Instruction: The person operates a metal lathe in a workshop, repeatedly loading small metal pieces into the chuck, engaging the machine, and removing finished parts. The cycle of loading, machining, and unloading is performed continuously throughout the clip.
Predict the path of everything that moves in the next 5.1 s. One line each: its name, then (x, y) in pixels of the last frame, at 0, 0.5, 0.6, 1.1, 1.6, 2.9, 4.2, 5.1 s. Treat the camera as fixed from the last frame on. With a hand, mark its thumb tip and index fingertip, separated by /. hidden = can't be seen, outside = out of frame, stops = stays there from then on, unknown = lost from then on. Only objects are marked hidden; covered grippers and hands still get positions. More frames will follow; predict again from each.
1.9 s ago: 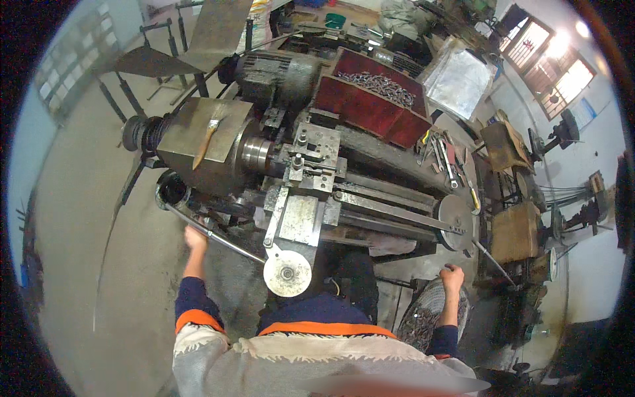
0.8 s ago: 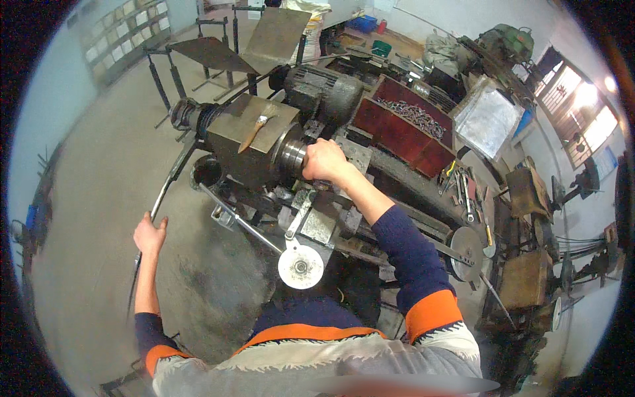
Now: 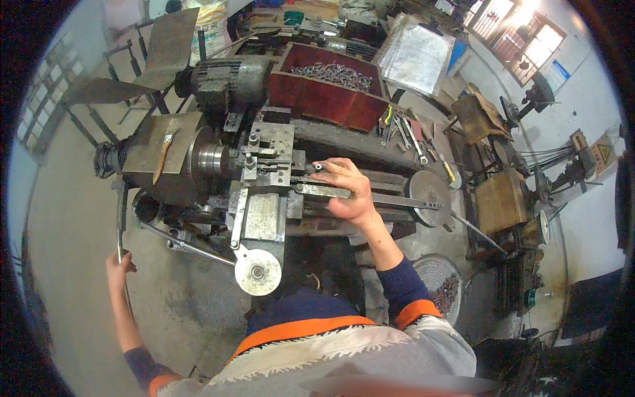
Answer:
long curved clamping lever: (120, 243) (121, 239) (119, 240) hidden hidden (112, 255) (121, 276) (91, 260)
small metal workpiece: hidden hidden hidden hidden hidden (285, 208) (234, 160) (232, 160)
left hand: (127, 254)/(127, 254) (128, 250)/(127, 251) (125, 247)/(124, 250) (131, 233)/(130, 238) (125, 237)/(124, 243) (286, 209)/(284, 216) (137, 294)/(129, 295) (104, 243)/(97, 237)
right hand: (335, 200)/(317, 174) (337, 128)/(334, 102) (336, 168)/(335, 144) (439, 288)/(442, 286) (439, 283)/(445, 281) (298, 236)/(287, 222) (246, 166)/(243, 160) (253, 166)/(245, 151)

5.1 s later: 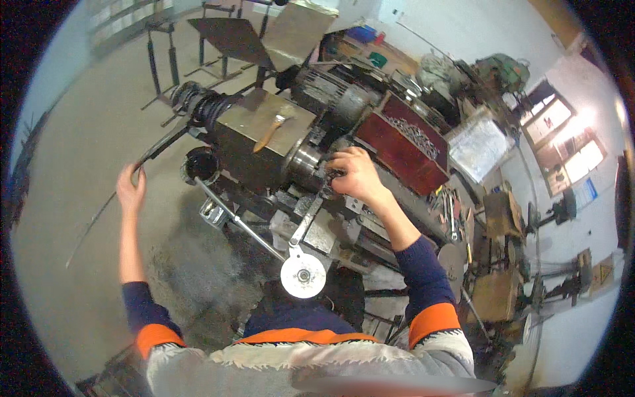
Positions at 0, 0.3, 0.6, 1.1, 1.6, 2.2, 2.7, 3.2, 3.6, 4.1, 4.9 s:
long curved clamping lever: (124, 183) (137, 178) stops
chrome feed lever with white disc: (239, 222) (239, 222) (239, 222) (233, 225) (232, 224) (235, 224) (219, 245) (213, 263) (214, 261) (209, 274) (216, 273)
steel feed lever with gray disc: (474, 314) (474, 314) (474, 314) (466, 324) (448, 334) (447, 334) (468, 326) (450, 333) (450, 331) (469, 319) (473, 320)
left hand: (140, 175)/(136, 165) (203, 212)/(202, 209) (193, 207)/(194, 203) (196, 171)/(192, 174) (196, 174)/(193, 171) (197, 173)/(194, 169) (170, 213)/(167, 209) (157, 243)/(150, 236) (158, 238)/(150, 231) (147, 256)/(147, 257) (210, 215)/(205, 213)
right hand: (337, 184)/(336, 169) (424, 239)/(422, 224) (456, 285)/(460, 277) (458, 313)/(461, 311) (445, 324)/(449, 326) (442, 323)/(447, 327) (458, 310)/(463, 313) (446, 325)/(448, 329) (446, 324)/(449, 327) (461, 310)/(467, 311) (433, 310)/(436, 305)

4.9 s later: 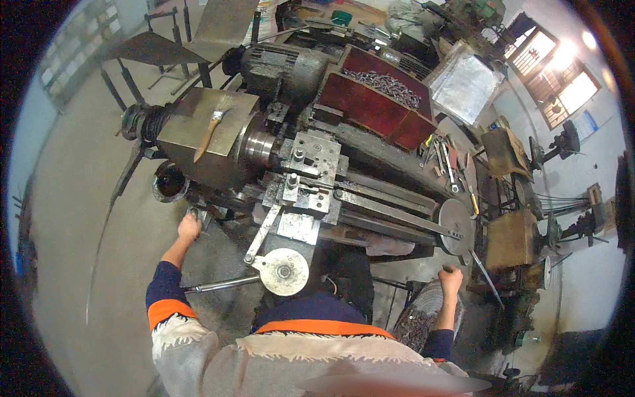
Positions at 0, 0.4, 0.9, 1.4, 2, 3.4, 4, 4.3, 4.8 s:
long curved clamping lever: (110, 210) (110, 210) (122, 245) (124, 263) (124, 263) (97, 224) (107, 219) stops
steel feed lever with gray disc: (487, 279) (487, 279) (487, 279) (487, 279) (487, 279) (487, 279) (487, 279) (488, 281) (474, 292)
small metal workpiece: (279, 152) (279, 152) (277, 150) (272, 151) (277, 195) (281, 150) stops
left hand: (195, 221)/(191, 220) (184, 220)/(178, 215) (129, 249)/(118, 254) (163, 212)/(164, 214) (278, 194)/(279, 203) (100, 230)/(97, 221) (183, 217)/(182, 214) (160, 242)/(155, 234) (143, 261)/(145, 261)
right hand: (443, 272)/(447, 266) (423, 203)/(424, 187) (279, 156)/(280, 150) (289, 169)/(273, 157) (294, 216)/(286, 204) (287, 157)/(284, 150) (435, 217)/(434, 205) (467, 250)/(474, 239) (466, 281)/(471, 280)

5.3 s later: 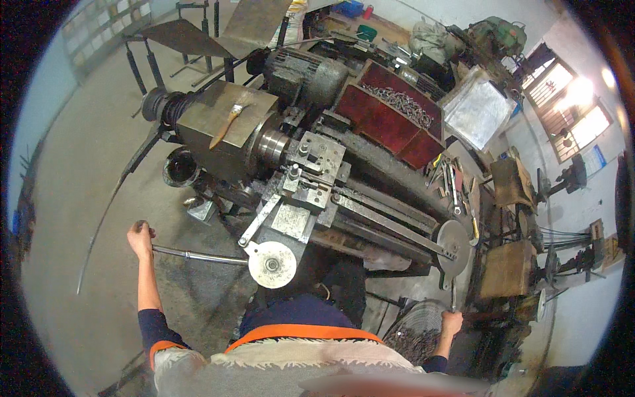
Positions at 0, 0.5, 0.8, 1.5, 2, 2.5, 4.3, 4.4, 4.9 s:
long curved clamping lever: (115, 192) (115, 192) (115, 192) (115, 192) (115, 192) (115, 192) (137, 210) (138, 196) (135, 192)
chrome feed lever with white disc: (192, 255) (196, 253) (209, 223) (211, 218) stops
steel feed lever with gray disc: (453, 320) (468, 311) (472, 312) (468, 312) (482, 291) stops
small metal workpiece: (289, 153) (289, 153) (289, 153) (289, 153) (289, 153) (289, 153) (329, 134) hidden hidden
left hand: (143, 223)/(145, 222) (147, 224)/(144, 220) (176, 176)/(172, 171) (182, 169)/(178, 164) (185, 171)/(182, 167) (193, 206)/(187, 205) (140, 232)/(133, 237) (142, 219)/(139, 217) (140, 199)/(138, 205)
right hand: (448, 314)/(453, 314) (463, 301)/(466, 305) (464, 298)/(469, 301) (463, 302)/(466, 305) (473, 285)/(480, 283) (436, 304)/(443, 299) (326, 150)/(332, 144) (377, 129)/(381, 125) (455, 302)/(462, 298)

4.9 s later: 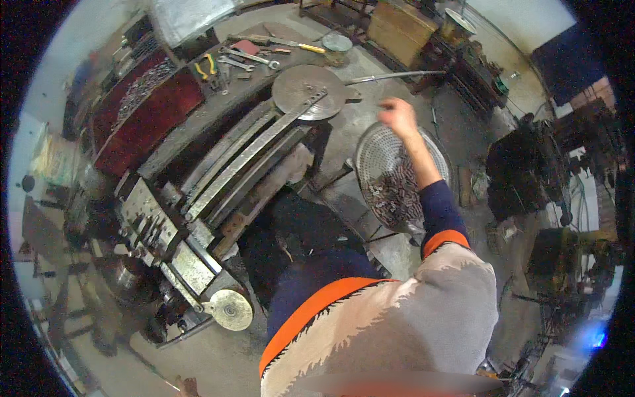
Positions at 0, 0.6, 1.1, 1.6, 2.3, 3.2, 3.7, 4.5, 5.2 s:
long curved clamping lever: (169, 381) (168, 379) (141, 366) (141, 366) (174, 394) (185, 390) outside outside outside
steel feed lever with gray disc: (394, 75) (394, 75) (394, 75) (394, 75) (394, 75) (394, 75) (394, 75) (394, 75) (403, 104)
small metal workpiece: hidden hidden (342, 124) (177, 270) (136, 250) (139, 249) (140, 250) (137, 255) (137, 255)
left hand: (178, 371)/(184, 373) (176, 378)/(182, 379) (162, 362)/(152, 363) (184, 273)/(183, 273) (175, 393)/(169, 394) (209, 396)/outside outside (194, 338)/(187, 337) (152, 335)/(158, 334)
right hand: (380, 116)/(381, 104) (390, 143)/(394, 143) (345, 132)/(340, 124) (212, 273)/(193, 268) (148, 249)/(144, 245) (146, 246)/(143, 243) (146, 247)/(141, 244) (334, 88)/(330, 79) (389, 103)/(391, 98)

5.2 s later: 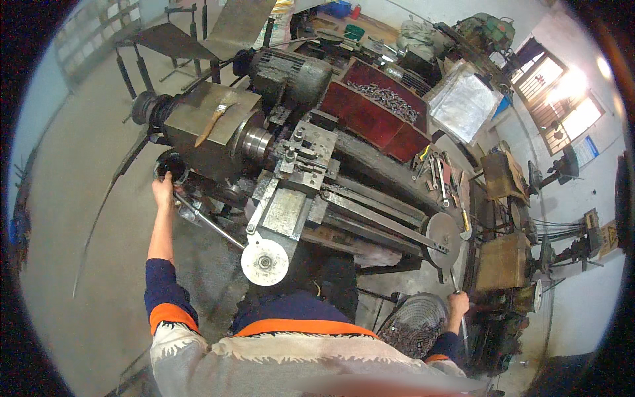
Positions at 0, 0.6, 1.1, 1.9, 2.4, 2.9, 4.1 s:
chrome feed lever with white disc: (203, 217) (202, 219) (197, 220) (184, 258) (183, 257) (176, 267) (192, 271)
steel feed lever with gray disc: (460, 306) (448, 311) (453, 306) (449, 311) (459, 305) (474, 291) (472, 288)
left hand: (169, 170)/(169, 176) (169, 174)/(167, 174) (165, 179)/(161, 178) (142, 245)/(137, 243) (141, 245)/(137, 245) (127, 251)/(124, 250) (183, 213)/(179, 207)
right hand: (455, 296)/(458, 295) (444, 303)/(448, 304) (446, 295)/(452, 300) (445, 302)/(448, 306) (453, 295)/(457, 299) (463, 282)/(471, 278) (408, 200)/(406, 185)

